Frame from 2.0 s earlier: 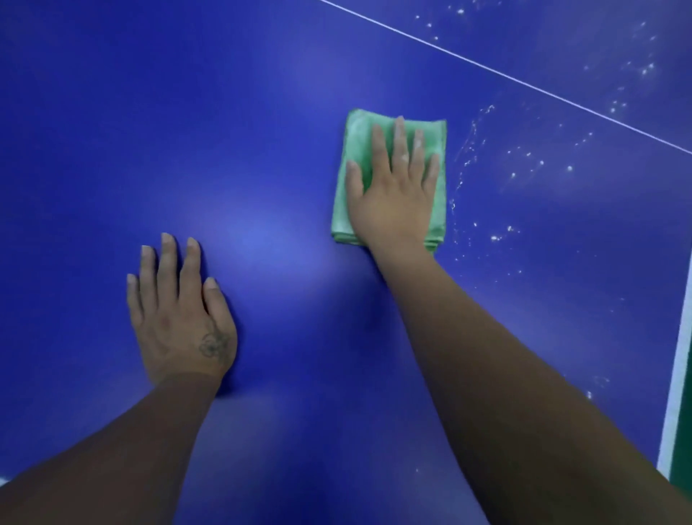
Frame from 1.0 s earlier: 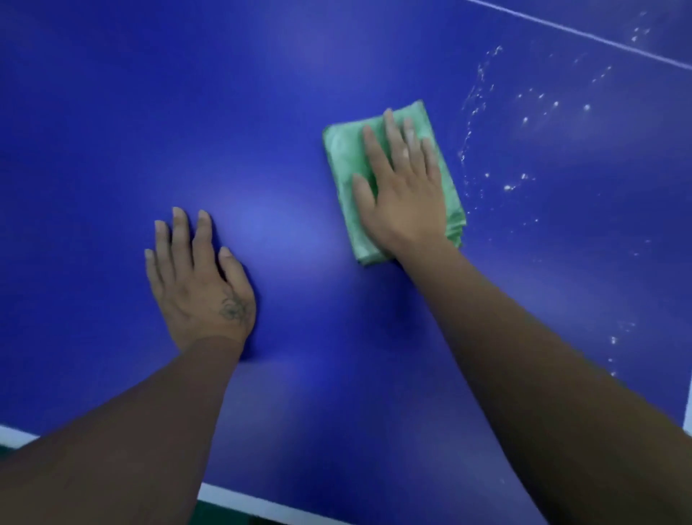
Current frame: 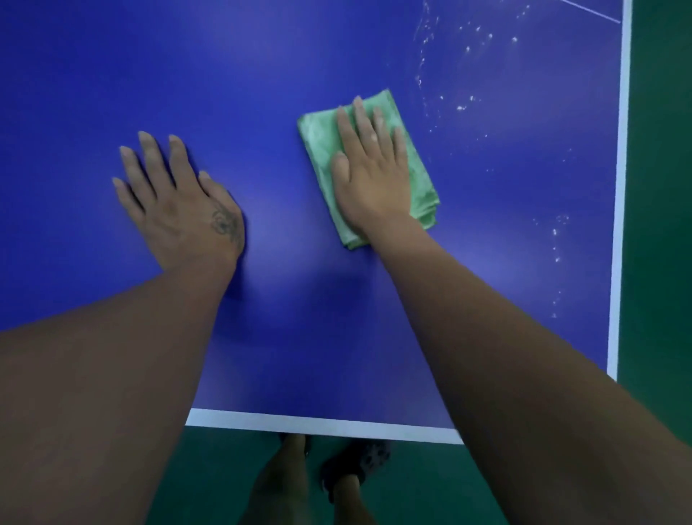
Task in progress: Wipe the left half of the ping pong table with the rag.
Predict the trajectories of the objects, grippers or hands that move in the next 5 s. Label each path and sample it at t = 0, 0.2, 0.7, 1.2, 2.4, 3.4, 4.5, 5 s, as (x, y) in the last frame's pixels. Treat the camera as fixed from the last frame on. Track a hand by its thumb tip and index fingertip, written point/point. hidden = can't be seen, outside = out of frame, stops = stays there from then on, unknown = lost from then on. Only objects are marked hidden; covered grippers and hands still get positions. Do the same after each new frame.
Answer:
folded green rag: (369, 169) (354, 216) (446, 360) (420, 195) (489, 285) (563, 392) (520, 322) (458, 213)
left hand: (197, 175)/(158, 137) (199, 176)/(158, 139) (286, 256)/(238, 226) (300, 266)/(255, 238) (338, 249)/(288, 231) (340, 250)/(290, 232) (333, 247)/(289, 230) (323, 216)/(279, 188)
right hand: (341, 153)/(348, 107) (318, 204)/(331, 162) (407, 364)/(400, 318) (383, 203)/(372, 159) (454, 294)/(452, 251) (527, 405)/(520, 360) (481, 330)/(480, 286) (428, 225)/(431, 181)

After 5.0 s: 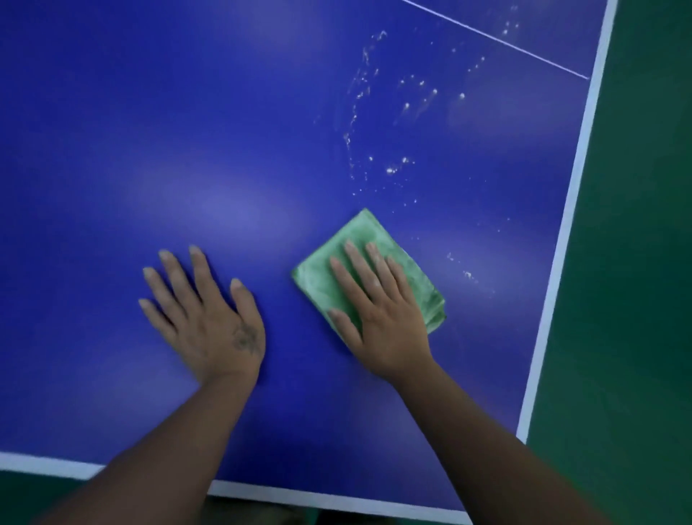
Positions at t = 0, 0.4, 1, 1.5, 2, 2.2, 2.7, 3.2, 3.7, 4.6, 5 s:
folded green rag: (369, 290) (365, 280) (366, 157) (326, 151) (426, 88) (411, 98) (395, 48) (372, 100) (450, 138) (399, 173) (445, 228)
left hand: (228, 284)/(183, 255) (225, 184)/(188, 143) (218, 184)/(190, 146) (220, 184)/(191, 147) (216, 181)/(189, 145) (217, 180)/(191, 147) (219, 183)/(193, 150) (220, 182)/(191, 148) (219, 183)/(188, 147) (226, 189)/(193, 150) (316, 302)/(278, 273)
right hand: (338, 299)/(345, 254) (325, 287)/(339, 236) (329, 143)/(362, 104) (285, 134)/(317, 94) (397, 68)/(434, 35) (384, 75)/(421, 47) (360, 28)/outside (343, 73)/(385, 41) (427, 113)/(466, 89) (370, 155)/(404, 121) (409, 220)/(430, 178)

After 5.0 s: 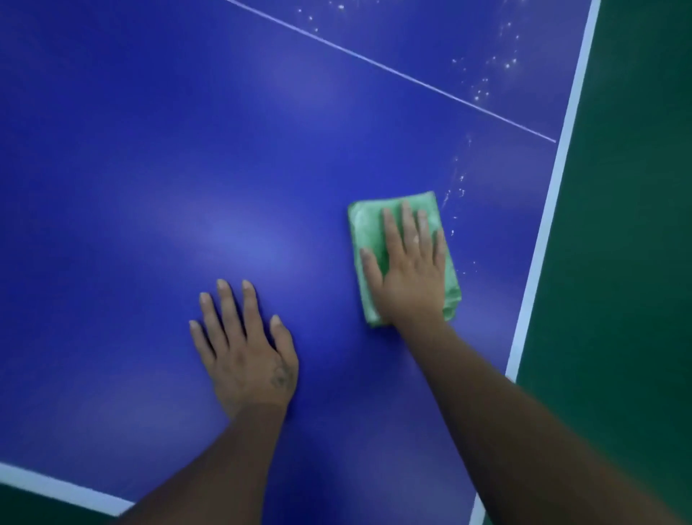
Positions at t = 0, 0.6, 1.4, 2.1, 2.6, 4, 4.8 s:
folded green rag: (403, 260) (400, 319) (460, 367) (458, 343) (460, 287) (415, 284) (527, 252)
left hand: (267, 318)/(234, 285) (266, 315)/(235, 285) (267, 315)/(235, 284) (266, 317)/(232, 286) (271, 317)/(237, 285) (320, 317)/(276, 301) (322, 318)/(279, 303)
right hand: (368, 248)/(392, 211) (362, 322)/(377, 278) (429, 389)/(423, 337) (427, 367)/(419, 315) (432, 310)/(420, 263) (381, 297)/(380, 250) (500, 268)/(494, 226)

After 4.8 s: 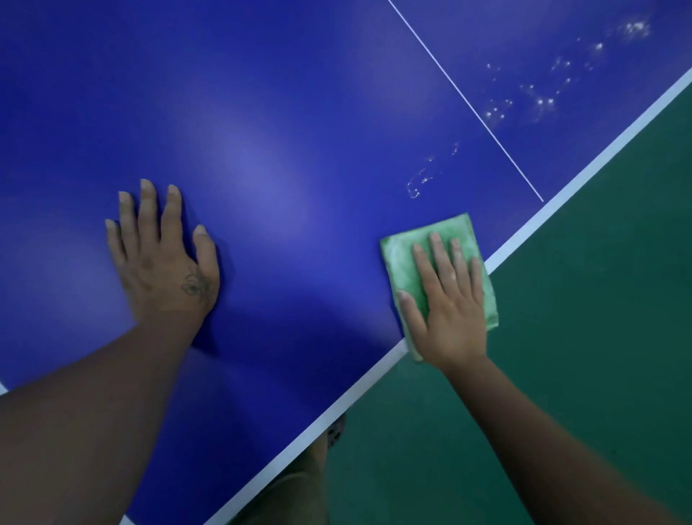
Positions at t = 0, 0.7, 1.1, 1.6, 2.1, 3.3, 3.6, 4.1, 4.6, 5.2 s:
folded green rag: (439, 285) (412, 220) (436, 252) (478, 201) (419, 228) (507, 138) (492, 190) (449, 265) (512, 187) (529, 78)
left hand: (193, 227)/(158, 187) (196, 225)/(158, 186) (209, 226)/(170, 192) (296, 214)/(265, 179) (294, 214)/(264, 178) (316, 189)/(277, 160) (317, 187)/(276, 159) (319, 186)/(278, 160) (319, 185)/(279, 156) (386, 140)/(336, 142)
right hand: (405, 287)/(423, 243) (375, 210)/(406, 170) (397, 236)/(433, 199) (449, 182)/(484, 155) (381, 214)/(412, 179) (474, 154)/(483, 104) (456, 191)/(477, 147) (413, 282)/(425, 231) (488, 212)/(478, 164) (508, 104)/(492, 61)

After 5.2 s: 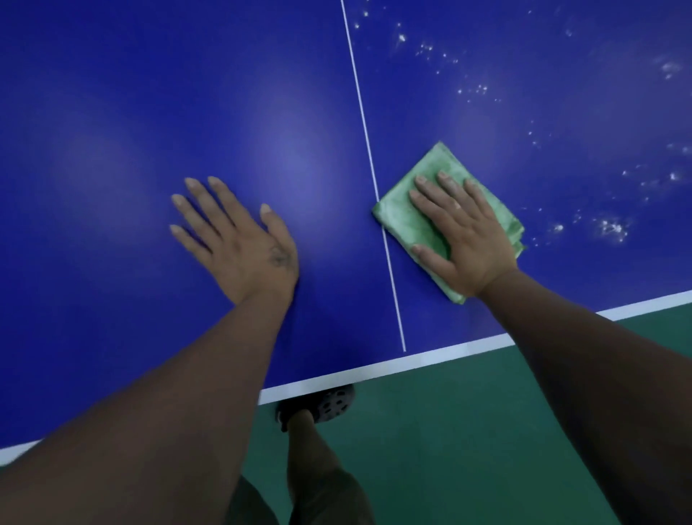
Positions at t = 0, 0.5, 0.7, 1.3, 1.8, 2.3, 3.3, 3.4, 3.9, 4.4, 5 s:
folded green rag: (448, 222) (464, 193) (461, 207) (428, 172) (400, 112) (390, 65) (394, 126) (382, 102) outside (455, 216) (444, 72)
left hand: (259, 207)/(203, 183) (284, 190)/(227, 169) stops
right hand: (417, 236)/(421, 185) (432, 205)/(437, 155) (426, 222)/(437, 169) (388, 190)/(386, 145) (368, 137)/(357, 92) (353, 80)/(348, 35) (356, 146)/(350, 97) (352, 132)/(335, 84) outside (413, 232)/(414, 184) (412, 102)/(398, 55)

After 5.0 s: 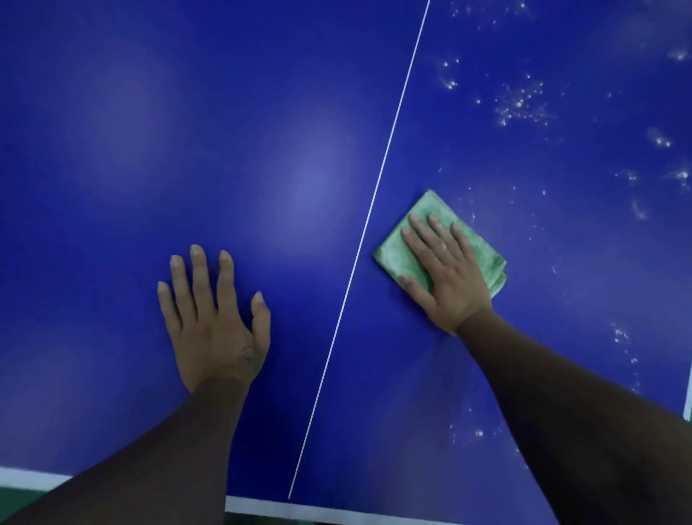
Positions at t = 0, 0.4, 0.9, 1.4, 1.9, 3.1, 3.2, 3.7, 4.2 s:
folded green rag: (440, 261) (446, 260) (438, 439) (464, 344) (463, 320) (485, 485) (510, 434) (511, 431) (518, 461)
left hand: (249, 293)/(211, 253) (272, 323)/(230, 288) (322, 400)/(308, 363) (321, 399)/(304, 361) (323, 400)/(307, 363) (321, 399)/(309, 363) (320, 399)/(308, 363) (327, 401)/(310, 363) (376, 427)/(353, 390)
right hand: (404, 269)/(410, 225) (407, 261)/(414, 217) (405, 433)/(410, 391) (432, 342)/(438, 301) (431, 314)/(444, 273) (448, 494)/(442, 455) (472, 436)/(474, 397) (482, 415)/(496, 378) (485, 457)/(489, 416)

